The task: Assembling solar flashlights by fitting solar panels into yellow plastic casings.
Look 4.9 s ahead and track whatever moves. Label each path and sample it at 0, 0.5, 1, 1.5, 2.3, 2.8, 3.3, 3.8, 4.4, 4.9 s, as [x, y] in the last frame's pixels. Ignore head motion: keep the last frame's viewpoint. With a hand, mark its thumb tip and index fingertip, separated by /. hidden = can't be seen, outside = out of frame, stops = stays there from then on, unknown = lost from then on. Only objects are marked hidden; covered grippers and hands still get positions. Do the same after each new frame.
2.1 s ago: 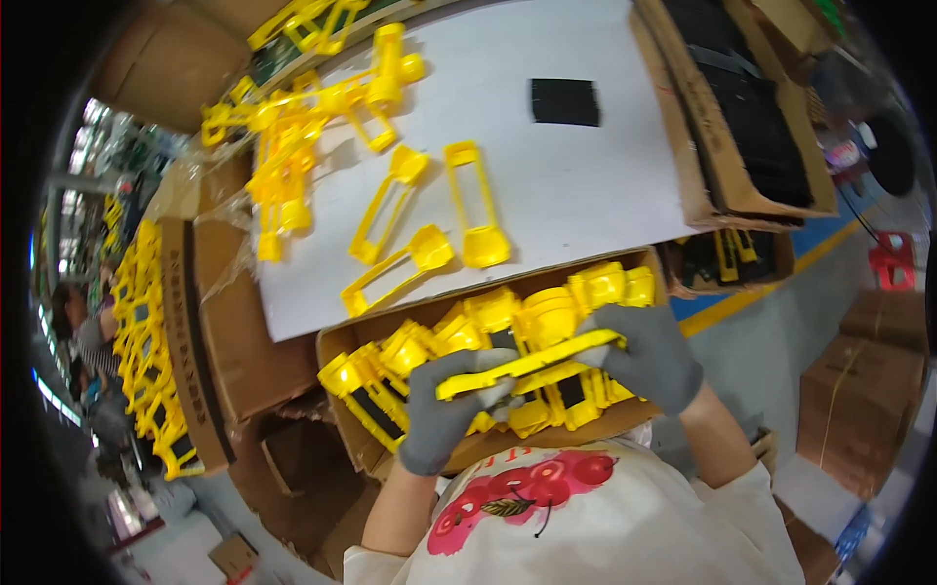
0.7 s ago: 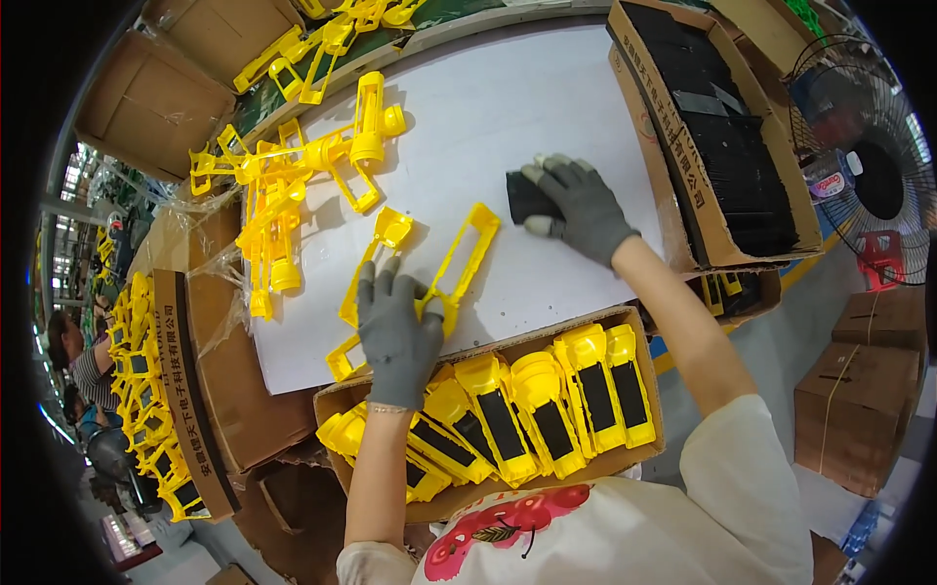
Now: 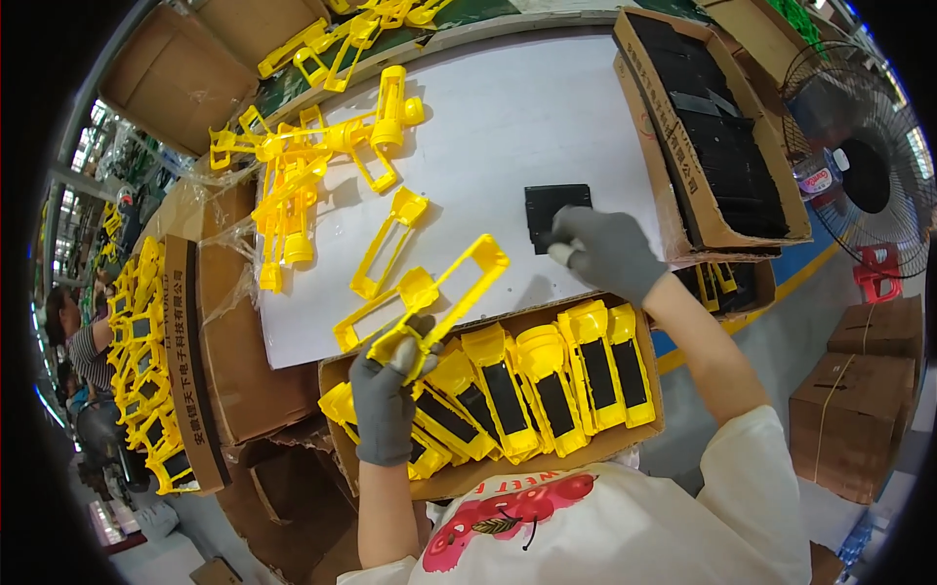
yellow plastic casing: [444, 304] [499, 356] [513, 359] [515, 356] [407, 436] [433, 428] stops
yellow plastic casing: [385, 309] [385, 309] [385, 309] [385, 309] [385, 309] [394, 311] [354, 262] [478, 343] [499, 368] [502, 399]
black solar panel: [559, 238] [530, 348] [534, 354] [530, 354] [415, 439] [431, 440] stops
black solar panel: hidden hidden hidden hidden hidden [554, 242] [572, 246] [522, 351] [515, 366] [510, 401]
left hand: [406, 345]/[407, 321] [463, 382]/[469, 351] [474, 383]/[480, 358] [486, 379]/[489, 358] [383, 437]/[380, 422] [394, 301]/[428, 263] [350, 280]/[355, 224] [429, 364]/[434, 347] [469, 388]/[476, 365] [472, 419]/[471, 397]
right hand: [555, 252]/[562, 233] [548, 344]/[550, 329] [549, 356]/[557, 339] [540, 360]/[565, 331] [522, 433]/[528, 388] [571, 255]/[568, 238] [587, 254]/[592, 233] [543, 349]/[547, 333] [526, 362]/[540, 344] [545, 395]/[551, 374]

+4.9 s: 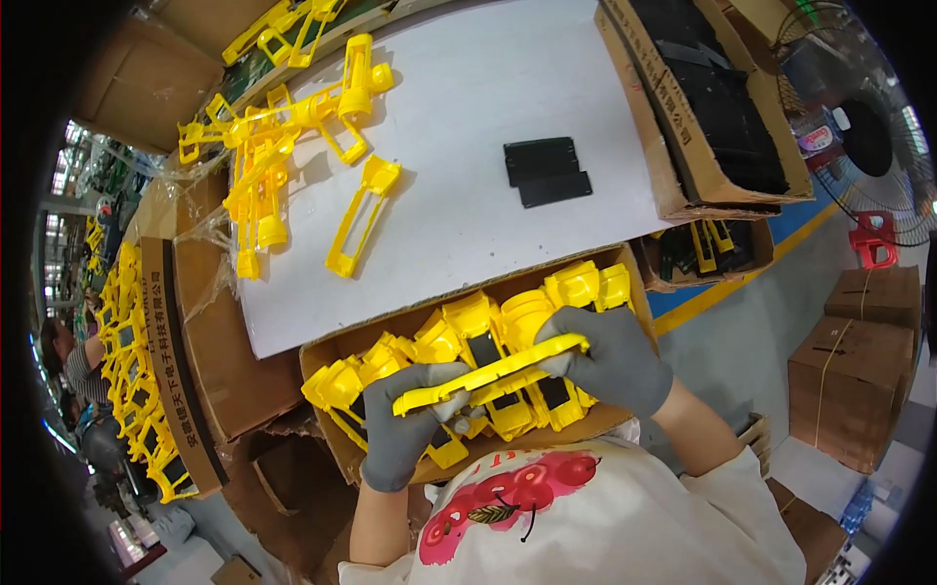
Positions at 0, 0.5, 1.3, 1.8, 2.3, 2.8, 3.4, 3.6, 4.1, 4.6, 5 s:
yellow plastic casing: [490, 374] [412, 408] [426, 391] [426, 391] [426, 391] [426, 391] [426, 391] [426, 391] hidden hidden hidden
yellow plastic casing: [363, 216] [363, 216] [347, 233] [356, 254] [480, 308] [485, 316] [491, 360] [459, 361] [421, 379] stops
bunch of yellow casings: [258, 202] [258, 202] [258, 202] [258, 202] [258, 202] [258, 202] [258, 202] [258, 202] [265, 191] [289, 192] [355, 226]
black solar panel: [501, 374] [420, 411] [434, 395] [434, 395] [434, 395] [434, 395] hidden hidden hidden hidden hidden
black solar panel: hidden hidden [538, 171] [552, 165] [505, 311] [504, 312] [500, 361] [471, 362] [430, 385] stops
black solar panel: hidden hidden [543, 194] [556, 220] stops
left hand: [462, 394]/[460, 370] [387, 410]/[375, 385] [340, 201]/[373, 167] [316, 288]/[316, 272] [437, 342]/[444, 314] [449, 340]/[453, 314] [464, 372]/[461, 353] [422, 372]/[419, 352] [260, 209]/[248, 190] [295, 161]/[269, 136] [373, 201]/[351, 157]
right hand: [540, 364]/[546, 342] [531, 355]/[538, 306] [556, 201]/[552, 173] [556, 197]/[562, 169] [532, 305]/[532, 289] [519, 309]/[526, 289] [534, 353]/[549, 329] [522, 372]/[531, 327] [519, 366]/[525, 330] [523, 323]/[525, 300] [532, 323]/[531, 300]

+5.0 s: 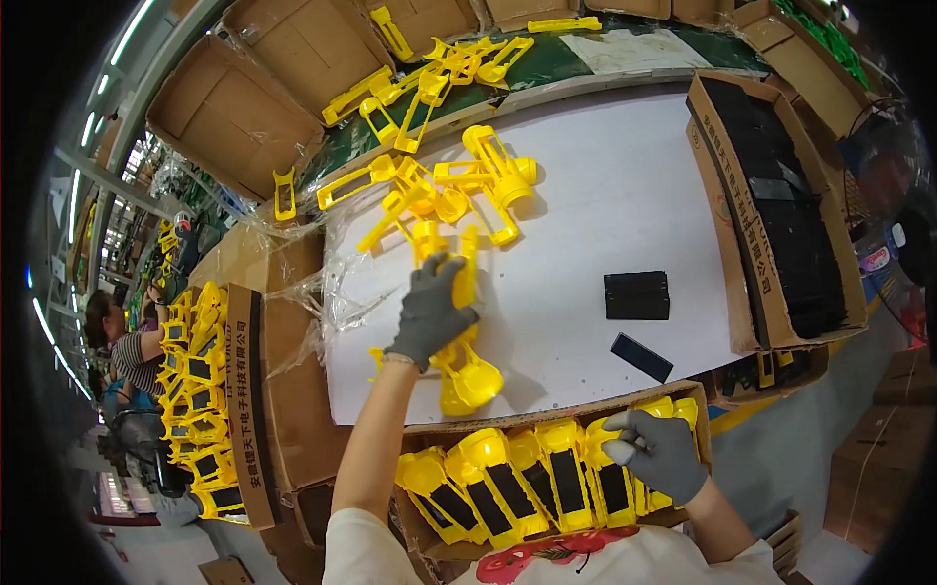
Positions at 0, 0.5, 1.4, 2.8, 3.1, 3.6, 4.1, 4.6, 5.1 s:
yellow plastic casing: [392, 222] [392, 222] [424, 280] [576, 452] [585, 454] [591, 472] [571, 505] [559, 483] [559, 483]
yellow plastic casing: hidden [417, 356] [417, 356] [417, 356] [417, 356] [417, 356] [417, 356] [411, 348] [417, 297]
bunch of yellow casings: [454, 329] [469, 317] stops
black solar panel: [641, 357] [641, 357] [634, 349] [602, 441] [599, 447] [591, 466] [576, 507] [558, 479] [558, 479]
left hand: [474, 309]/[456, 261] [371, 227]/[373, 206] [361, 303]/[361, 281] [534, 461]/[542, 438] [544, 462]/[550, 439] [549, 480]/[555, 459] [559, 492]/[546, 443] [450, 355]/[414, 375] [395, 345]/[387, 340]
right hand: [609, 448]/[611, 426] [635, 429]/[641, 409] [633, 352]/[634, 338] [633, 436]/[629, 421] [628, 442]/[632, 426] [630, 454]/[656, 415] [591, 544]/[609, 517] [653, 367]/[662, 353] [656, 322]/[666, 307]

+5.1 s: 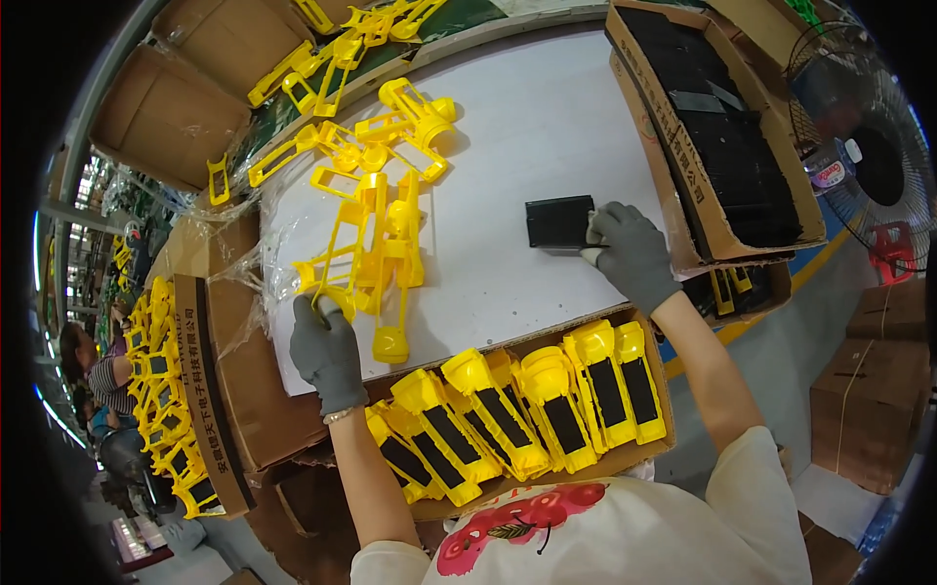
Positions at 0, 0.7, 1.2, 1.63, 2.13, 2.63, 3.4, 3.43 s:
yellow plastic casing: [346, 252] [469, 320] [510, 362] [514, 373] [549, 419] stops
black solar panel: [561, 231] [532, 348] [533, 362] [540, 371] [552, 432] [551, 439] [554, 432] [554, 432]
left hand: [328, 301]/[321, 298] [438, 374]/[421, 340] [472, 397]/[475, 367] [489, 399]/[489, 372] [533, 419]/[529, 390] [532, 403]/[527, 343] [283, 293]/[285, 286] [282, 295]/[285, 287]
right hand: [591, 249]/[599, 232] [568, 343]/[560, 334] [551, 359]/[557, 350] [558, 378]/[597, 341] [581, 440]/[599, 425] [593, 421]/[608, 383] [554, 251]/[556, 227] [558, 252]/[561, 228]

